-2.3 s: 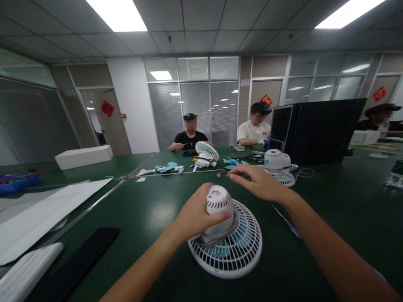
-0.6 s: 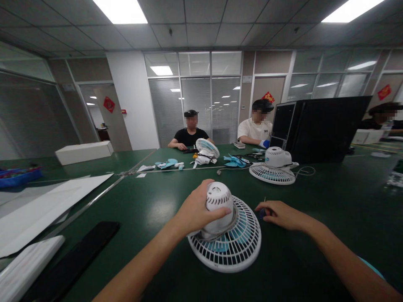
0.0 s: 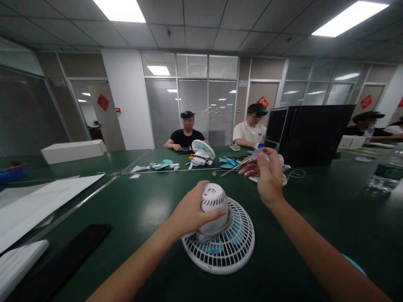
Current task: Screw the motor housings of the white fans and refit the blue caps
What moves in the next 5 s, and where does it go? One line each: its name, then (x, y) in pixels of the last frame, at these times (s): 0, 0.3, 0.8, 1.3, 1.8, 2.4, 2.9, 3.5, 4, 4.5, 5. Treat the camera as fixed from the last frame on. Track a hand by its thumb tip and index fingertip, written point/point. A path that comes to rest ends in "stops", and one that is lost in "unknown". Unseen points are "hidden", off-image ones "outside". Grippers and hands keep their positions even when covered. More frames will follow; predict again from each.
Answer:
blue-handled screwdriver: (242, 164) (215, 165) (212, 169) (208, 172) (208, 172) (206, 173) (206, 173) (206, 174) (207, 174) (210, 174) (206, 176)
left hand: (224, 212)/(213, 185) (224, 211)/(214, 186) (225, 212)/(215, 186) (225, 211)/(216, 187) (218, 196)/(219, 180) (212, 190)/(224, 188) stops
right hand: (259, 152)/(257, 154) (223, 146)/(222, 149) (213, 156)/(215, 156) (207, 161)/(209, 158) (203, 164)/(203, 150) (205, 164)/(194, 155) (205, 163)/(199, 156) (203, 166)/(203, 156) (202, 165)/(199, 157) (201, 165)/(203, 155) (199, 168)/(200, 155)

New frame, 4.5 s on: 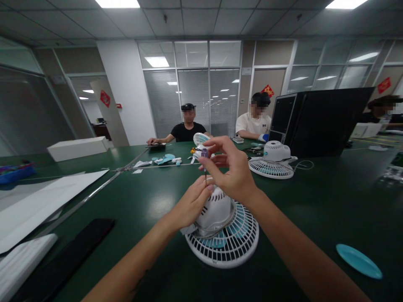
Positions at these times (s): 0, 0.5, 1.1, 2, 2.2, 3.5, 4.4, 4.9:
right hand: (200, 158)/(201, 147) (197, 161)/(198, 147) (198, 162)/(198, 152) (203, 159)/(198, 150) (202, 159)/(200, 149) (206, 163)/(197, 152) (200, 165)/(194, 149) (200, 164)/(191, 147)

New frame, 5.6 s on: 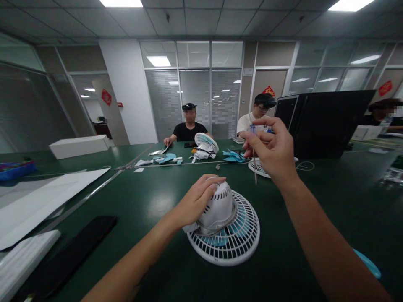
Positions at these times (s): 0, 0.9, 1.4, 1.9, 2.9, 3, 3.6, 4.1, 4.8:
blue-handled screwdriver: (254, 156) (256, 208) stops
round blue cap: (366, 263) (366, 263) (341, 259) hidden (196, 187) (194, 188) (193, 188) (191, 189) (184, 192)
left hand: (215, 184)/(227, 181) (215, 184)/(227, 181) (215, 184)/(226, 180) (225, 201)/(218, 171) (227, 207)/(209, 161) stops
right hand: (241, 135)/(252, 126) (286, 213)/(282, 197) (335, 255)/(319, 242) (247, 195)/(240, 176) (212, 185)/(206, 184) (211, 180)/(208, 184) (215, 183)/(208, 181) (215, 181)/(207, 180) (218, 184)/(210, 182)

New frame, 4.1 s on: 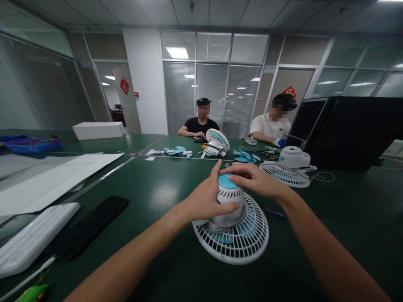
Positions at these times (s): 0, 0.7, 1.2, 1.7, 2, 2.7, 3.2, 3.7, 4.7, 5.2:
left hand: (239, 208)/(223, 160) (240, 208)/(222, 160) (240, 208)/(230, 171) (242, 199)/(230, 176) (236, 186)/(234, 174) (231, 182)/(233, 171) (224, 179)/(234, 173) (233, 182)/(231, 169) (231, 185)/(234, 168) (232, 182)/(225, 166)
right hand: (228, 179)/(219, 177) (232, 182)/(222, 179) (216, 177)/(237, 178) (230, 180)/(228, 175) (228, 178)/(225, 178) (226, 180)/(228, 177) (225, 172)/(232, 173) (216, 209)/(231, 176) stops

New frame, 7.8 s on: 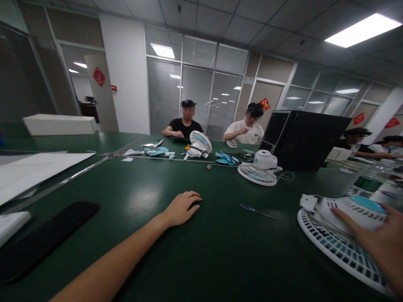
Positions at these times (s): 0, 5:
left hand: (199, 206)/(203, 201) (189, 180)/(196, 186)
right hand: (334, 207)/(378, 204) (218, 211)/(212, 181)

